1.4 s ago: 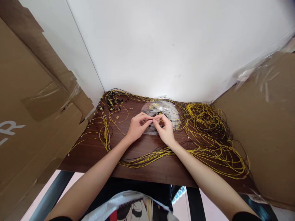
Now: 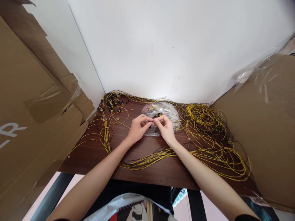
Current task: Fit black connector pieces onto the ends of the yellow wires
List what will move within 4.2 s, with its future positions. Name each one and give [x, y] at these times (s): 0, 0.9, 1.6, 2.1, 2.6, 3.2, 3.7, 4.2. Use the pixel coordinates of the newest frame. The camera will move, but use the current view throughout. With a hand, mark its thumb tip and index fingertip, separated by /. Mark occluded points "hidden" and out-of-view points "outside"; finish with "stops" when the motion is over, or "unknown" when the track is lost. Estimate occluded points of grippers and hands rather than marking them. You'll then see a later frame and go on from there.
thin yellow wire: [153, 120] [152, 120] [150, 119] [136, 117] [139, 112] hidden hidden hidden
thin yellow wire: [123, 122] [123, 122] [123, 122] [123, 122] [123, 122] [128, 134] [141, 140] [141, 142]
left hand: [152, 123]/[154, 122] [149, 121]/[152, 120] [143, 124]/[146, 122] [114, 108]/[117, 109] [119, 102]/[121, 102] [135, 101]/[139, 102] [153, 124]/[155, 117] [153, 124]/[154, 124]
right hand: [155, 119]/[156, 121] [156, 118]/[157, 119] [156, 117]/[157, 119] [155, 118]/[157, 119] [162, 113]/[162, 116] [168, 111]/[167, 116] [159, 115]/[160, 116] [155, 118]/[156, 120]

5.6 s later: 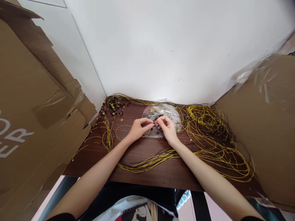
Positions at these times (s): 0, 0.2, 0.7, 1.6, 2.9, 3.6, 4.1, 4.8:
thin yellow wire: [150, 131] [156, 122] stops

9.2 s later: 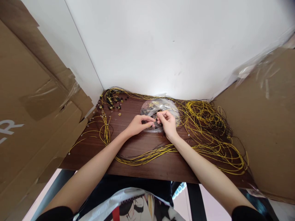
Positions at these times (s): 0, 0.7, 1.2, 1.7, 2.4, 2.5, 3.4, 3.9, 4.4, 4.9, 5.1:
left hand: [155, 123]/[156, 122] [155, 124]/[156, 123] [155, 123]/[156, 122] [155, 123]/[156, 122] [155, 124]/[156, 123] [155, 124]/[156, 123] [154, 123]/[155, 123] [153, 122]/[154, 122] [150, 119]/[152, 118] stops
right hand: [158, 113]/[160, 116] [161, 111]/[161, 114] [156, 114]/[156, 117] [156, 114]/[156, 117] [156, 115]/[156, 117] [156, 115]/[156, 117] [162, 110]/[162, 114] [163, 109]/[162, 113] [153, 117]/[152, 116] [160, 112]/[160, 114] [166, 109]/[166, 112]

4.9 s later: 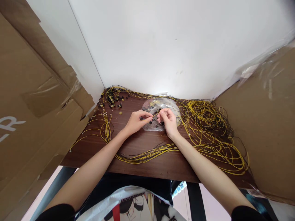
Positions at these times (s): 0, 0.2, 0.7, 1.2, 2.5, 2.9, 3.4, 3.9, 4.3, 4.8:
thin yellow wire: [156, 114] [158, 114] [159, 114] [159, 111] [156, 115] [156, 114] [156, 112] [156, 106] [148, 101] [153, 115]
small black connector: [153, 116] [153, 116] [153, 116] [152, 115] [153, 116] [152, 116] [151, 114] [143, 107] [133, 105] [149, 112]
left hand: [152, 118]/[154, 117] [152, 119]/[153, 117] [152, 118]/[153, 117] [151, 117]/[152, 116] [152, 118]/[154, 118] [152, 118]/[153, 118] [152, 116]/[152, 115] [144, 108]/[144, 107] [134, 103]/[134, 103] [150, 113]/[149, 111]
right hand: [161, 111]/[161, 113] [167, 108]/[167, 111] [173, 106]/[173, 111] [170, 106]/[168, 109] [154, 115]/[155, 115] [158, 112]/[159, 113] [158, 112]/[161, 110] [185, 103]/[177, 107] [189, 104]/[181, 102] [155, 116]/[155, 116]

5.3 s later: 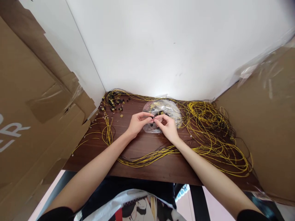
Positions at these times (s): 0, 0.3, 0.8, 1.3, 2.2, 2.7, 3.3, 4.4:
thin yellow wire: [155, 118] [155, 119] [155, 119] [155, 120] [153, 121] [153, 121] [163, 110] [157, 110]
right hand: [155, 120]/[154, 120] [155, 120]/[154, 121] [155, 121]/[154, 122] [155, 122]/[155, 124] [154, 122]/[153, 124] [154, 122]/[153, 123] [173, 108]/[170, 107] [160, 120]/[157, 120]

